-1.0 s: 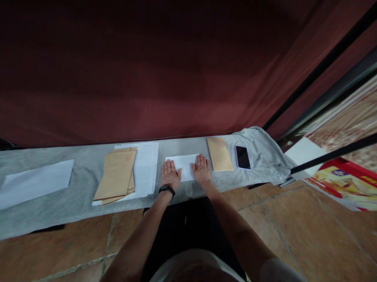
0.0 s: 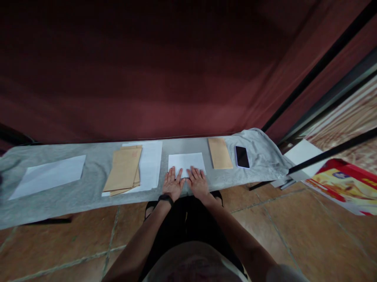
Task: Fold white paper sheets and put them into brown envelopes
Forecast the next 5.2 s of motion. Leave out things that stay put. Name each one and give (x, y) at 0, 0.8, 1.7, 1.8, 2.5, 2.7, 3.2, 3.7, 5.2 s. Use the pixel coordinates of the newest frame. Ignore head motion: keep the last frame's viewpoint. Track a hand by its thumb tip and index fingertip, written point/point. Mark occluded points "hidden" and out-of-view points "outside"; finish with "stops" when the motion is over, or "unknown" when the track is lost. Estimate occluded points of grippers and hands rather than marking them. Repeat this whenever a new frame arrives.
left hand: (183, 180)/(180, 170) (196, 183)/(191, 173) (194, 181)/(192, 172) (194, 180)/(191, 170) (190, 165)/(187, 157) (185, 168)/(181, 159) (184, 169)/(180, 160) (184, 168)/(178, 160) (174, 180)/(167, 171)
right hand: (189, 179)/(189, 169) (199, 183)/(201, 172) (193, 183)/(192, 173) (193, 184)/(192, 173) (191, 184)/(193, 173) (192, 180)/(192, 172) (187, 164)/(188, 157) (196, 164)/(200, 156) (200, 179)/(201, 178)

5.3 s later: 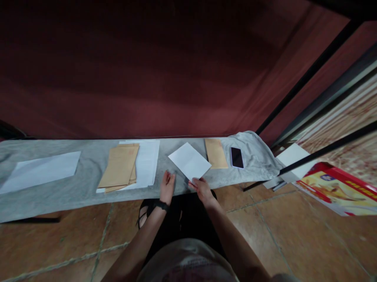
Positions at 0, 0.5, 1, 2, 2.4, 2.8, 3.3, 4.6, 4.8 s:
folded white paper sheet: (190, 162) (185, 167) (183, 163) (182, 162) (182, 164) (182, 164) (183, 161) (185, 169) (185, 169)
right hand: (194, 180)/(195, 178) (189, 185)/(187, 187) (187, 176)/(186, 168) (189, 164)/(189, 158) (185, 158)/(186, 152) (186, 157)/(190, 150) (192, 155)/(193, 149) (194, 187)/(191, 175) (195, 186)/(190, 174)

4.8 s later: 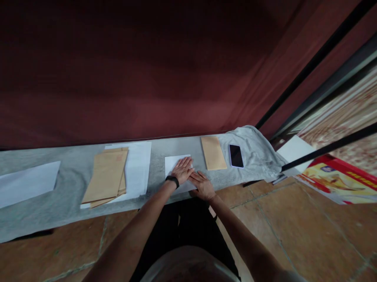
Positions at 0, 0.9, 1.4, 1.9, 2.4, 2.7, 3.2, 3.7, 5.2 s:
left hand: (191, 169)/(192, 161) (169, 173)/(171, 167) (170, 176)/(172, 168) (174, 187)/(176, 177) (180, 184)/(181, 171) (176, 175)/(175, 164) (167, 164)/(167, 158) (167, 158)/(163, 148) (178, 181)/(171, 168)
right hand: (192, 191)/(186, 178) (193, 188)/(187, 179) (193, 186)/(187, 179) (194, 189)/(187, 179) (182, 172)/(178, 166) (177, 169)/(178, 160) (185, 168)/(186, 159) (180, 166)/(181, 157) (187, 178)/(190, 167)

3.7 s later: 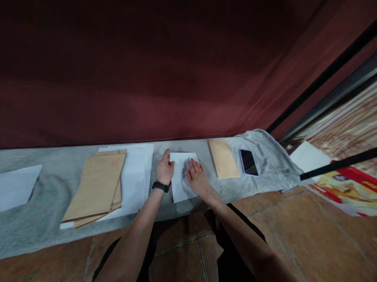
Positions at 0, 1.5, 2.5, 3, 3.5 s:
left hand: (172, 162)/(168, 151) (186, 191)/(176, 175) (179, 171)/(175, 161) (186, 176)/(187, 164) (184, 171)/(179, 160)
right hand: (188, 173)/(189, 162) (196, 188)/(199, 174) (193, 179)/(195, 167) (187, 172)/(186, 163) (187, 166)/(190, 157)

